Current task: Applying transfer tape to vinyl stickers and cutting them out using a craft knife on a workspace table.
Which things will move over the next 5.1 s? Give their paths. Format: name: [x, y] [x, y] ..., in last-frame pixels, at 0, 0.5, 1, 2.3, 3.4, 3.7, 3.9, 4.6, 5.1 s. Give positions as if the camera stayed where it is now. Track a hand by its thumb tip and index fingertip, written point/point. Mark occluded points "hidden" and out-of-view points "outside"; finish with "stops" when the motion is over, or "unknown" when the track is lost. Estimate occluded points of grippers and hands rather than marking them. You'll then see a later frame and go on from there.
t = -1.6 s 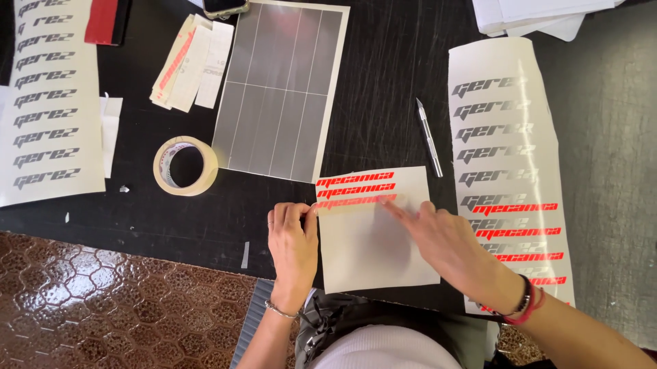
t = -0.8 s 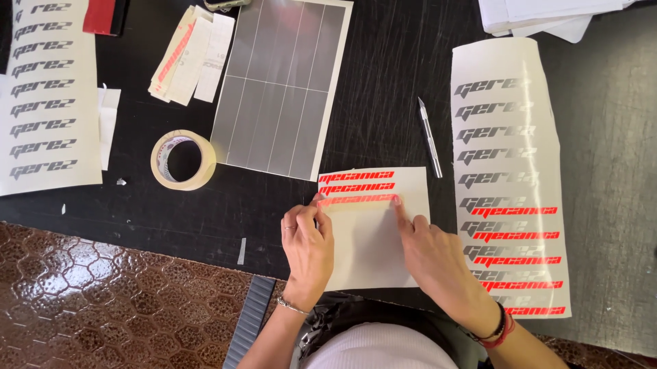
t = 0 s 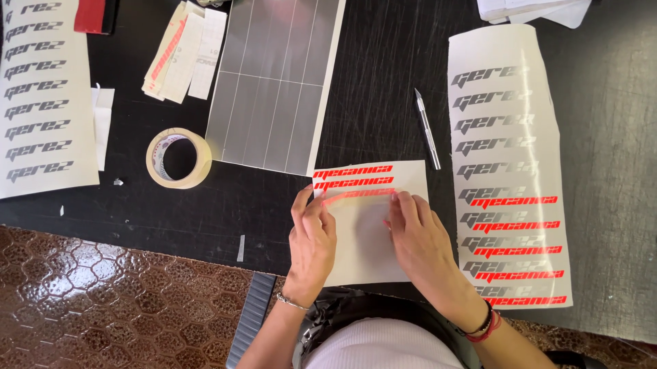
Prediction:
small white sheet with red mecanica stickers: [369, 223] [367, 224] [368, 224] [367, 226] [368, 227] [366, 223] [363, 213] [352, 201] [352, 201]
transfer tape strip with red mecanica lettering: [357, 196] [358, 196] [357, 197] [361, 196] [357, 202] [371, 205] [375, 196] [366, 217] [463, 226]
left hand: [321, 205]/[320, 207] [323, 204]/[322, 208] [319, 212]/[315, 216] [327, 207]/[325, 210] [318, 209]/[315, 215] [332, 218]/[329, 219] [336, 207]/[333, 209] [311, 226]/[307, 237] [423, 228]/[416, 232]
right hand: [389, 219]/[394, 202] [388, 221]/[392, 202] [394, 221]/[381, 202] [394, 217]/[351, 196] [426, 224]/[400, 206] [420, 217]/[410, 197] [408, 211]/[401, 211] [375, 246]/[399, 198] [519, 225]/[521, 211]

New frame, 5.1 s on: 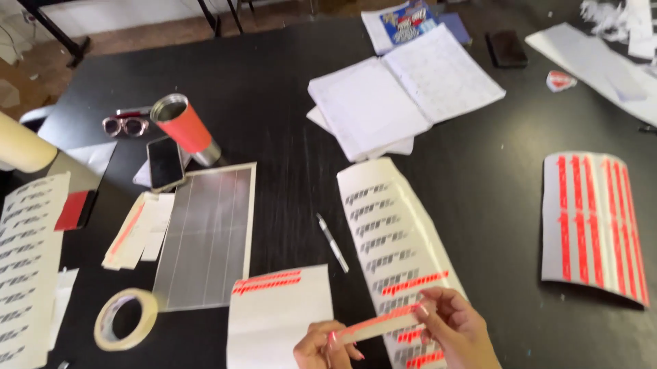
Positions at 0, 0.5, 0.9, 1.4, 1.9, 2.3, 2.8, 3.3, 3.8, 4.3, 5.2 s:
transfer tape strip with red mecanica lettering: [378, 325] [373, 332] [390, 359] [425, 306] [413, 310] [411, 306] [415, 311] [401, 269] [410, 280] [399, 279] [397, 278]
left hand: [331, 335]/[328, 341] [324, 348]/[323, 349] outside [378, 325]/[377, 332] [367, 317]/[370, 319] [370, 318]/[370, 309] [366, 318]/[366, 303] [355, 274]/[352, 282] [367, 281]/[367, 286] [362, 282]/[360, 268] [358, 280]/[358, 285]
right hand: [418, 310]/[419, 297] [412, 325]/[416, 312] [438, 348]/[444, 330] [473, 290]/[475, 283] [457, 303]/[457, 304] [453, 305]/[452, 304] [468, 308]/[467, 307] [443, 253]/[449, 258] [448, 268]/[455, 270] [435, 267]/[446, 272] [433, 267]/[440, 272]

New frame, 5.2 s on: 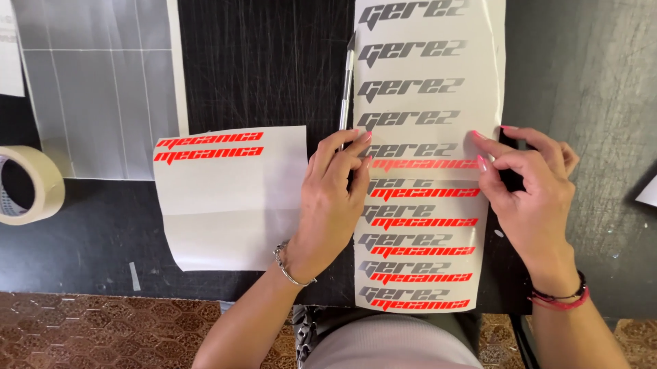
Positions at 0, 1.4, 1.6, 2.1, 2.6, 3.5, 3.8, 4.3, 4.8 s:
left hand: [360, 162]/[360, 174] [362, 160]/[369, 141] [363, 160]/[368, 146] [363, 159]/[368, 155] [363, 160]/[364, 168] [365, 161]/[363, 171] [364, 159]/[366, 157] [365, 160]/[366, 164] [367, 162]/[363, 164]
right hand: [485, 157]/[498, 171] [482, 153]/[493, 172] [483, 154]/[492, 171] [483, 152]/[491, 173] [483, 152]/[491, 171] [484, 151]/[492, 172] [483, 154]/[497, 164] [543, 160]/[532, 158] [403, 207]/[401, 166]

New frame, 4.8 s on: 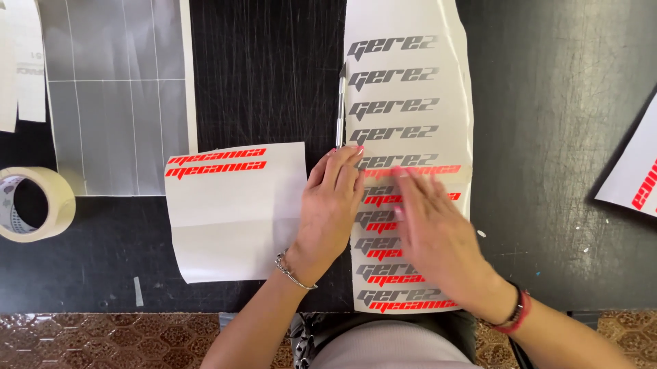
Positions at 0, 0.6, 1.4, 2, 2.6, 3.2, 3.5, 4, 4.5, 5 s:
transfer tape strip with red mecanica lettering: [413, 175] [414, 176] [414, 174] [412, 173] [416, 172] [417, 166] [426, 163] stops
left hand: [361, 171]/[357, 173] [363, 171]/[360, 154] [357, 177]/[361, 155] [359, 177]/[359, 168] [363, 182]/[363, 187] [375, 184]/[363, 155] [367, 176]/[356, 156] [374, 179]/[381, 161] [353, 182]/[365, 157] [376, 198]/[380, 194]
right hand: [395, 210]/[392, 174] [397, 213]/[380, 182] [468, 207]/[460, 186] [435, 209]/[418, 166] [374, 182]/[376, 191] [368, 182]/[374, 183] [396, 183]/[395, 191] [377, 185]/[393, 184] [361, 215]/[385, 184] [378, 187]/[387, 187]

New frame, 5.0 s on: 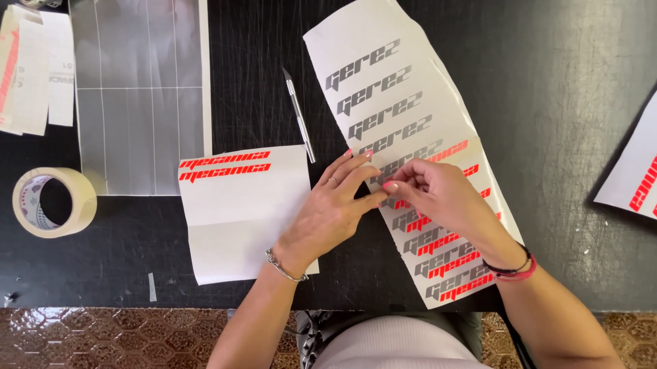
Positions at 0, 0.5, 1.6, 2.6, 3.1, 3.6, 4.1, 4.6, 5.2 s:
long sheet of grey gerez and red mecanica stickers: [415, 150] [416, 151] [417, 149] [417, 149] [416, 149] [417, 151] [425, 153] stops
transfer tape strip with red mecanica lettering: [431, 162] [431, 164] [431, 163] [433, 162] [432, 162] [438, 152] [443, 153] stops
left hand: [381, 198]/[385, 194] [391, 203]/[388, 178] [390, 197]/[387, 173] [392, 202]/[389, 173] [397, 207]/[395, 169] [406, 225]/[397, 178] [310, 191]/[302, 172] [431, 226]/[421, 176] [419, 228]/[421, 178]
right hand: [382, 186]/[391, 188] [391, 180]/[402, 197] [391, 184]/[396, 199] [405, 194]/[405, 206] [407, 195]/[408, 206] [434, 187]/[437, 200] [427, 190]/[449, 205] [432, 200]/[436, 200] [435, 200]/[443, 202]

